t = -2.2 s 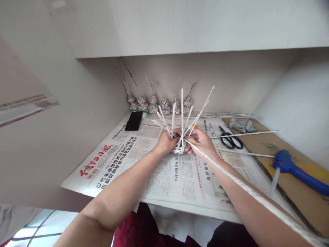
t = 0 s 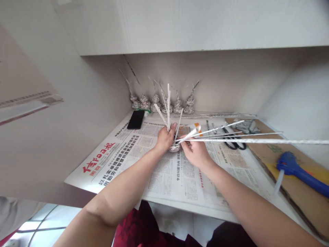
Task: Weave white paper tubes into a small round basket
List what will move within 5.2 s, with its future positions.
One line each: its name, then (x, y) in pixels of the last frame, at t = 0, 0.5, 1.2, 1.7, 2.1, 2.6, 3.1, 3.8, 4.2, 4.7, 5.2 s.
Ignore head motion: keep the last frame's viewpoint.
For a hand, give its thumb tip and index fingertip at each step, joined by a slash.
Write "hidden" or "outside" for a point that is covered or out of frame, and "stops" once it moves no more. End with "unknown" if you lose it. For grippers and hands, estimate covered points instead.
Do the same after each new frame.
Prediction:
partly woven white paper-tube basket: (175, 146) (177, 146) (183, 149) (182, 146) (182, 146) (180, 145) (180, 142) (180, 144) (180, 145) (180, 144) (178, 142)
left hand: (176, 124)/(175, 133) (179, 142)/(183, 135) (180, 145)/(182, 139) (183, 141)/(182, 136) (186, 139)/(184, 135) (184, 136)/(184, 132) (181, 135)/(179, 132) (183, 136)/(179, 133) (185, 136)/(179, 134) (184, 134)/(179, 133) (180, 133)/(181, 130)
right hand: (182, 142)/(178, 141) (185, 137)/(184, 138) (187, 136)/(186, 141) (189, 134)/(186, 138) (189, 134)/(187, 138) (190, 133)/(187, 136) (190, 132)/(188, 134) (187, 132)/(184, 136) (188, 132)/(188, 136) (186, 134)/(186, 134) (186, 133)/(186, 143)

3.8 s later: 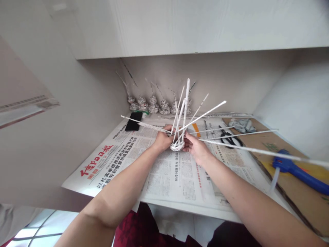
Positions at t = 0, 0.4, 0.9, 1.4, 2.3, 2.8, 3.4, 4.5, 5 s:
partly woven white paper-tube basket: (177, 145) (177, 145) (178, 145) (175, 143) (178, 147) (178, 147) (178, 150) (179, 153) (179, 153)
left hand: (180, 136)/(176, 134) (182, 137)/(176, 135) (181, 135)/(176, 134) (178, 134)/(178, 131) (182, 137)/(181, 135) (182, 138)/(180, 136) (186, 144)/(184, 142) (187, 149)/(187, 145) (184, 147)/(182, 147)
right hand: (185, 132)/(181, 137) (185, 133)/(185, 137) (183, 135)/(184, 135) (183, 134)/(183, 143) (186, 137)/(187, 134) (185, 136)/(184, 135) (184, 137)/(185, 138) (181, 138)/(183, 136) (183, 141)/(187, 146)

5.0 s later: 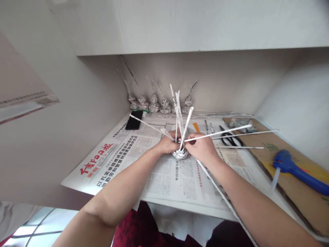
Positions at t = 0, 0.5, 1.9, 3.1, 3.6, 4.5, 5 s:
partly woven white paper-tube basket: (180, 152) (180, 153) (178, 143) (178, 146) stops
left hand: (184, 146)/(183, 146) (186, 147)/(186, 143) (181, 133)/(180, 134) (180, 138)/(179, 138) (180, 139)/(178, 139) (185, 137)/(178, 136) (184, 135)/(182, 134)
right hand: (184, 141)/(188, 145) (184, 138)/(185, 137) (184, 134)/(185, 135) (182, 137)/(182, 135) (182, 138)/(184, 137) stops

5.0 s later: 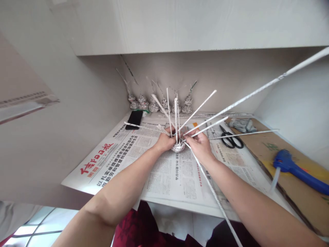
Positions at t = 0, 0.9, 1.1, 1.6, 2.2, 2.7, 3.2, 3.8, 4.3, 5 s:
right hand: (184, 136)/(186, 135) (182, 138)/(182, 136) (183, 138)/(182, 137) (181, 139)/(181, 139) (180, 138)/(181, 140) (180, 141)/(180, 142) (179, 139)/(182, 141) (179, 140)/(181, 145) (182, 144)/(183, 142) (186, 140)/(184, 139)

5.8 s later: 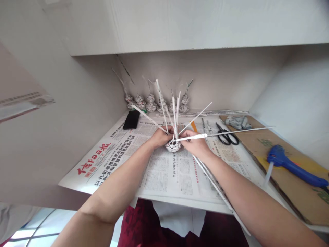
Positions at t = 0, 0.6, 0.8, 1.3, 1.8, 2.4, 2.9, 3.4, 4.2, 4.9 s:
right hand: (181, 140)/(181, 139) (178, 140)/(180, 140) (178, 138)/(179, 139) (181, 136)/(180, 134) (181, 128)/(180, 134) (178, 136)/(179, 135) (182, 134)/(184, 132) (182, 136)/(181, 136) (184, 138)/(184, 134) (181, 134)/(183, 133)

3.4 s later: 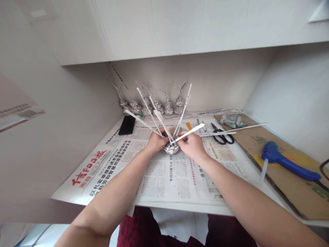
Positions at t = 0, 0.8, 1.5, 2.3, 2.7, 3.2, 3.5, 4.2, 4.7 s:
right hand: (178, 138)/(177, 139) (180, 140)/(180, 137) (177, 137)/(179, 136) (177, 135)/(180, 138) (177, 139)/(178, 139) (178, 131)/(181, 131) (176, 136)/(180, 136) (176, 136)/(178, 135) (177, 137)/(177, 135)

